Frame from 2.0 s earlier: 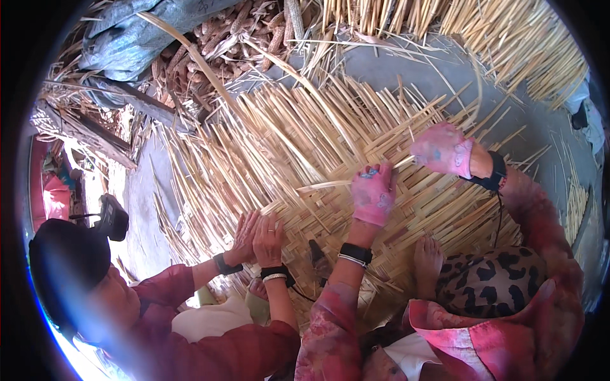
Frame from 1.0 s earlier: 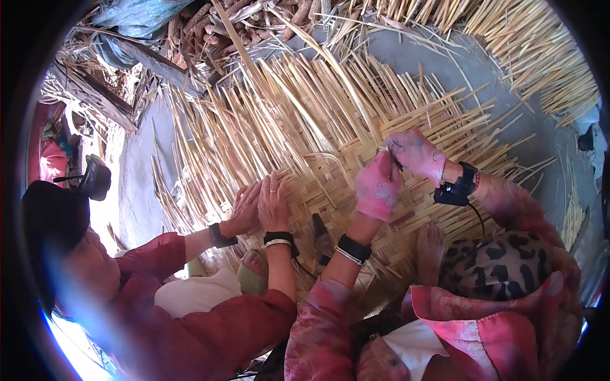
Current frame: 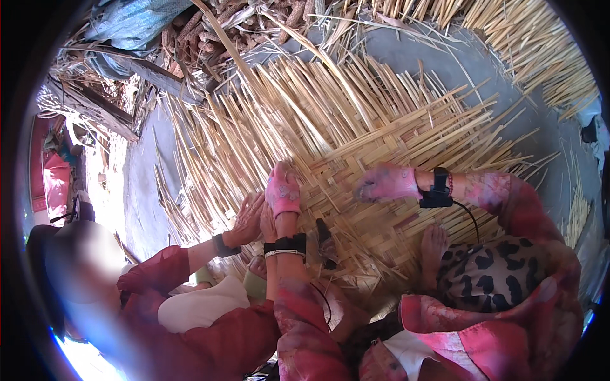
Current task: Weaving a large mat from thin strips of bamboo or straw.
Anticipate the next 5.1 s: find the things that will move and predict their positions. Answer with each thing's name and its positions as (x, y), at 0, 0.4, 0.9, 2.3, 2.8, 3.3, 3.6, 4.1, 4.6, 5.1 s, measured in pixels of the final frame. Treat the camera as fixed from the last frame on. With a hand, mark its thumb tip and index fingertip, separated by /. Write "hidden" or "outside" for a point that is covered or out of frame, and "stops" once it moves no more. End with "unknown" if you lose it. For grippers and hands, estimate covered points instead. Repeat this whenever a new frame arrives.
flat split reed strip: hidden hidden (353, 178) (357, 160) (368, 132) (312, 97) (319, 92) (297, 96) (275, 98) (291, 122)
left hand: (288, 170)/(276, 160) (285, 174)/(282, 167) (311, 168)/(314, 159) (317, 177)/(311, 177) (322, 177)/(317, 173) (307, 170)/(303, 173) (307, 169)/(303, 172) (303, 171)/(301, 175) (305, 162)/(304, 165) (305, 188)/(286, 167)
right hand: (365, 197)/(360, 194) (290, 153)/(293, 148) (332, 187)/(326, 180) (351, 119)/(347, 115) (333, 143)/(336, 133) (330, 138)/(327, 120) (327, 139)/(326, 131) (309, 153)/(317, 148) (318, 154)/(313, 152) (344, 143)/(340, 135)

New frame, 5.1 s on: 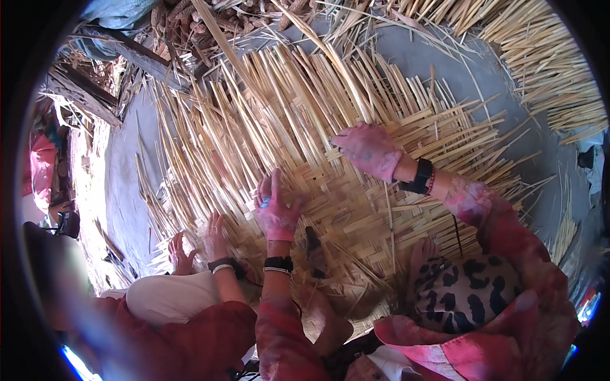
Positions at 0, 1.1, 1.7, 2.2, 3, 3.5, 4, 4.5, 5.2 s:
flat golden reed strip: hidden (430, 125) (366, 102) (338, 97) (321, 102) (321, 102) hidden hidden hidden
flat golden reed strip: hidden hidden hidden hidden hidden (425, 117) (429, 119) (439, 117) (356, 78)
left hand: (296, 193)/(277, 170) (350, 166)/(341, 142) (338, 160)/(333, 156) (337, 156)/(330, 161) (328, 149)/(326, 158) (340, 152)/(339, 145) (363, 152)/(359, 128) (370, 151)/(372, 128) (370, 133)/(365, 130)
right hand: (342, 149)/(338, 139) (380, 151)/(378, 148) (350, 126)/(351, 121) (346, 131)/(356, 123) (349, 138)/(361, 129) (389, 125)/(382, 115) (401, 131)/(392, 121) (408, 131)/(398, 123) (384, 121)/(384, 117)

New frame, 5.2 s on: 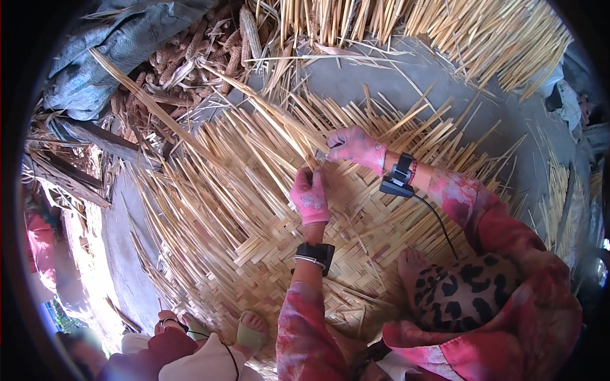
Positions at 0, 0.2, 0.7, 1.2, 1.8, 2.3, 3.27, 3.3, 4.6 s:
small knife with dark wrapped handle: (304, 294) (304, 294) (304, 294) (304, 294) (304, 294) (304, 294) (304, 294) (304, 294) (275, 264)
flat golden reed strip: (294, 125) (294, 131) (287, 151) hidden hidden hidden hidden hidden hidden
thin loose reed sliver: (358, 238) (358, 238) (391, 244) (390, 247) (390, 247) hidden hidden hidden hidden
left hand: (322, 170)/(318, 169) (320, 171)/(313, 166) (389, 235)/(384, 231) (268, 227)/(266, 225) (295, 229)/(286, 221) (277, 243)/(253, 233) (278, 327)/(270, 312) (286, 335)/(278, 321) (239, 273)/(218, 260)
right hand: (330, 156)/(329, 152) (336, 156)/(331, 151) (327, 177)/(318, 171) (296, 196)/(289, 189) (279, 186)/(270, 180) (257, 217)/(253, 206) (286, 232)/(272, 227) (290, 230)/(276, 225) (299, 250)/(290, 246)

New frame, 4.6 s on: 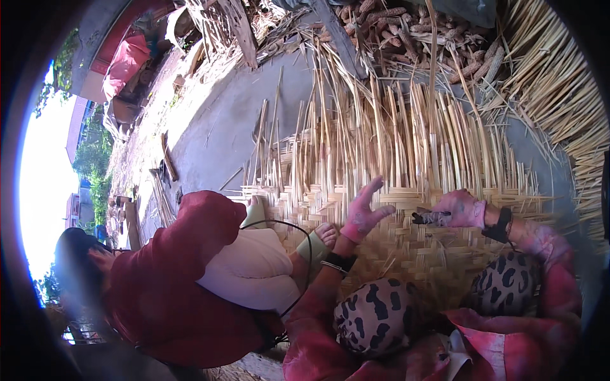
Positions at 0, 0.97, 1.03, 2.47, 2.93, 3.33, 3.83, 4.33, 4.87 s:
small knife with dark wrapped handle: (432, 218) (303, 185) (309, 191) (270, 186) (262, 181) (269, 183) (323, 174) (519, 170) (512, 308)
left hand: (385, 204)/(376, 181) (339, 207)/(329, 198) (338, 212)/(330, 203) (175, 204)/(171, 210) (184, 202)/(182, 198) (169, 210)/(174, 209) (176, 151)/(184, 149) (214, 138)/(212, 131) (298, 170)/(298, 165)
right hand: (440, 223)/(434, 216) (327, 200)/(322, 186) (332, 205)/(323, 190) (254, 197)/(258, 196) (279, 189)/(279, 185) (283, 192)/(283, 188) (340, 180)/(337, 174) (361, 218)/(354, 222) (506, 313)/(506, 306)

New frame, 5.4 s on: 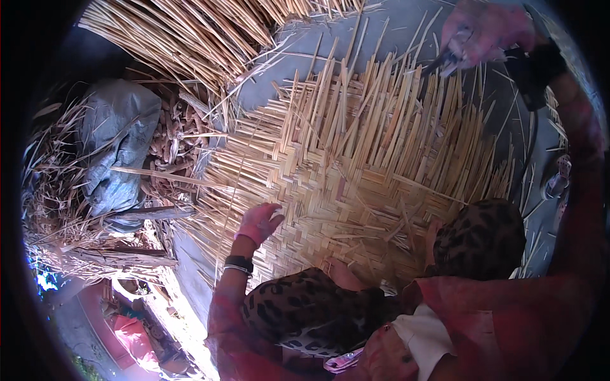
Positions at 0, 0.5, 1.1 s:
small knife with dark wrapped handle: (448, 57) (427, 107) (355, 201)
left hand: (281, 217)/(278, 207) (286, 184)/(287, 170) (309, 143)/(306, 137)
right hand: (474, 65)/(457, 60) (426, 111)/(421, 109) (360, 212)/(356, 199)

